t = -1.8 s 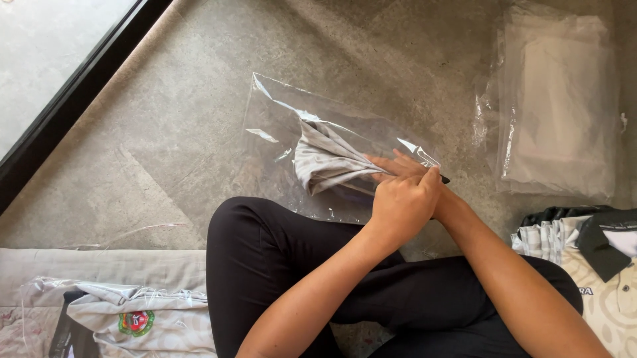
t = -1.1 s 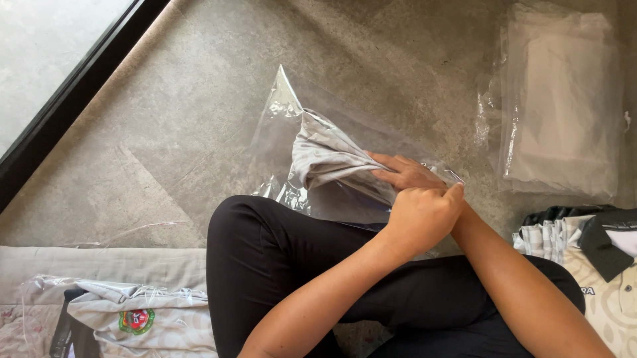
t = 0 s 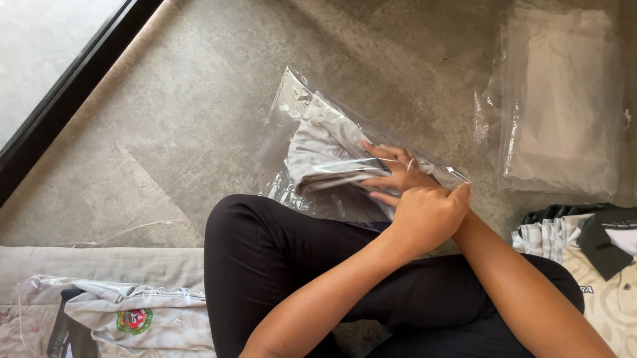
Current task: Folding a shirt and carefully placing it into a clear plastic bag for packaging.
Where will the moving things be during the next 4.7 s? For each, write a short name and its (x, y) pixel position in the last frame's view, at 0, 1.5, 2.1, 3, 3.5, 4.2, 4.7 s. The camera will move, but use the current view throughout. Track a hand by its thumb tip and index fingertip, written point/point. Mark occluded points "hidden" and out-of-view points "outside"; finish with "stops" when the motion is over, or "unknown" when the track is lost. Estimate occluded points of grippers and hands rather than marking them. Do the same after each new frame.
folded gray polo shirt with dark collar: (338, 159) (358, 161) (352, 154) (371, 132) (375, 128) (366, 130) (361, 128)
clear plastic bag: (346, 161) (356, 159) (350, 154) (367, 122) (375, 119) (367, 121) (363, 127)
left hand: (460, 192)/(460, 190) (279, 127)/(275, 125) (268, 114)/(269, 111) (369, 63)/(366, 46) (368, 180)/(373, 167) (348, 178)/(354, 171) (355, 178)/(356, 175)
right hand: (374, 198)/(364, 190) (461, 175)/(462, 170) (411, 158)/(408, 135) (417, 157)/(422, 153) (421, 200)/(410, 202) (360, 223)/(376, 194) (340, 190)/(350, 153)

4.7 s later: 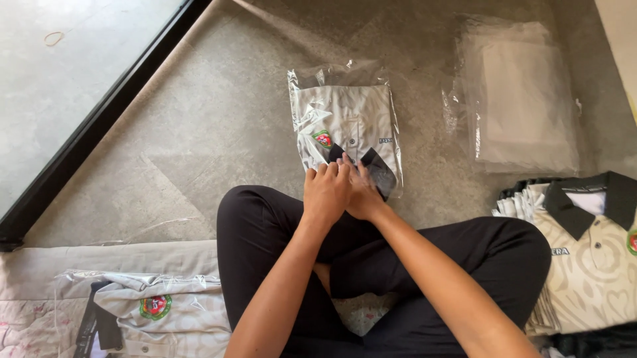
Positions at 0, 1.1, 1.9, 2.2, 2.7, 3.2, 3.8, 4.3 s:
left hand: (343, 177)/(344, 173) (345, 191)/(342, 187) (360, 181)/(357, 172) (359, 182)/(355, 176) (358, 196)/(355, 189) (371, 189)/(377, 183) (374, 198)/(378, 195) (375, 193)/(379, 188)
right hand: (333, 194)/(339, 162) (310, 182)/(306, 165) (328, 189)/(339, 160) (334, 205)/(348, 171) (329, 180)/(338, 155) (330, 184)/(338, 158) (333, 168)/(340, 148) (331, 169)/(337, 148)

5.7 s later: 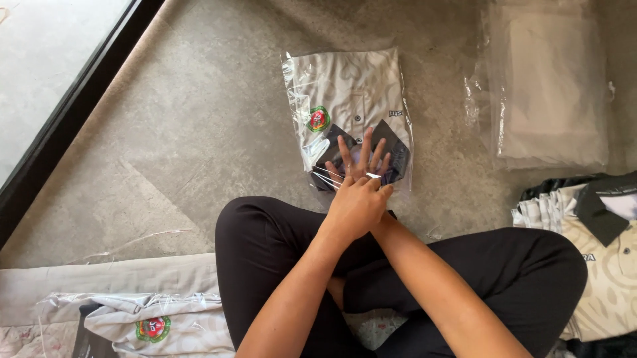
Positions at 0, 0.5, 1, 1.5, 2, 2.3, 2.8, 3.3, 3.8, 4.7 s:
left hand: (369, 188)/(378, 171) (379, 197)/(387, 189) (383, 200)/(392, 191) (382, 201)/(391, 191) (383, 202)/(392, 194) (384, 203)/(392, 196) (381, 201)/(391, 189) (383, 205)/(392, 194) (381, 208)/(386, 196) (389, 204)/(383, 192)
right hand: (327, 162)/(336, 137) (327, 170)/(337, 139) (328, 164)/(339, 135) (332, 168)/(338, 134) (327, 166)/(337, 138) (327, 164)/(337, 136) (326, 166)/(337, 136) (318, 180)/(318, 158) (333, 163)/(347, 138) (304, 179)/(303, 157)

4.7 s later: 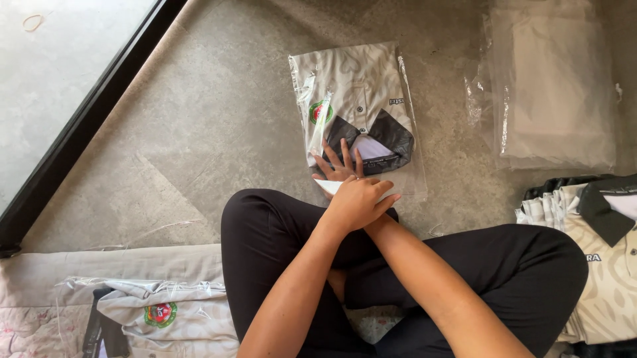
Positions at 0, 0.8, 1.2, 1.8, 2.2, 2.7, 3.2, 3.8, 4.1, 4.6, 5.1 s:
folded gray polo shirt with dark collar: (354, 111) (358, 114) (354, 108) (356, 108) (349, 107) (356, 115) (363, 121) stops
clear plastic bag: (357, 124) (360, 127) (357, 120) (360, 124) (351, 122) (358, 128) (365, 137) stops
left hand: (394, 197)/(389, 186) (386, 209)/(377, 203) (389, 197)/(378, 195) (339, 160)/(322, 154) (317, 156)/(292, 154) (316, 154)/(305, 144) (360, 151)/(339, 123) (367, 160)/(351, 132) (366, 160)/(350, 133) (367, 160)/(352, 131) (367, 153)/(352, 126)
right hand: (313, 175)/(312, 154) (315, 172)/(320, 157) (354, 173)/(345, 146) (405, 170)/(409, 182) (412, 151)/(419, 143) (415, 166)/(416, 163) (394, 157)/(402, 131) (379, 174)/(386, 145) (384, 164)/(385, 144) (409, 146)/(422, 140) (389, 152)/(401, 127)

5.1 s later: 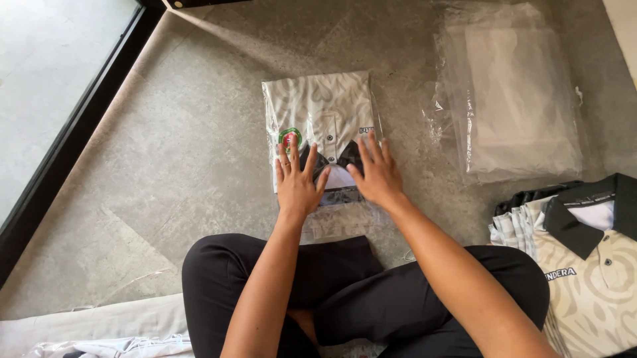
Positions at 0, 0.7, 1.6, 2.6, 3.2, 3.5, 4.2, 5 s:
folded gray polo shirt with dark collar: (322, 138) (327, 135) (322, 137) (321, 141) (375, 149) (375, 138) (314, 156) (327, 156)
clear plastic bag: (324, 154) (330, 151) (322, 153) (321, 156) (370, 164) (370, 158) (313, 169) (329, 169)
left hand: (329, 170)/(314, 145) (342, 156)/(327, 136) (371, 130)/(359, 131) (360, 133)/(355, 132) (395, 124)/(393, 123) (381, 115)/(378, 112) (264, 154)/(252, 154) (317, 163)/(300, 143)
right hand: (352, 166)/(362, 141) (377, 150)/(389, 136) (381, 142)/(374, 152) (392, 147)/(389, 153) (404, 135)/(392, 146) (412, 128)/(389, 143) (363, 158)/(368, 157) (354, 167)/(364, 140)

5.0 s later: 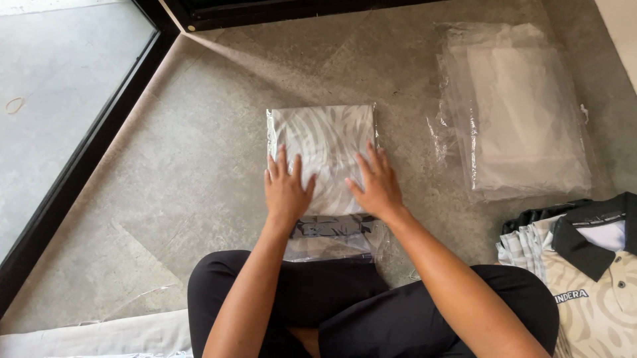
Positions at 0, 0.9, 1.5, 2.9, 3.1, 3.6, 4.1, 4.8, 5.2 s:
folded gray polo shirt with dark collar: (324, 171) (324, 171) (324, 171) (324, 171) (324, 171) (336, 165) (333, 156) stops
clear plastic bag: (325, 183) (325, 183) (325, 183) (325, 183) (325, 183) (337, 180) (335, 169) stops
left hand: (312, 177)/(296, 158) (330, 189)/(314, 165) (323, 177)/(303, 152) (311, 137)/(291, 115) (310, 138)/(292, 116) (289, 168)/(281, 152) (290, 211)/(271, 199) (298, 222)/(278, 213) (301, 221)/(283, 206)
right hand: (349, 180)/(359, 154) (337, 198)/(341, 173) (339, 178)/(343, 159) (315, 140)/(321, 116) (315, 140)/(323, 116) (331, 138)/(336, 118) (379, 164)/(391, 139) (382, 206)/(398, 195) (386, 208)/(397, 198)

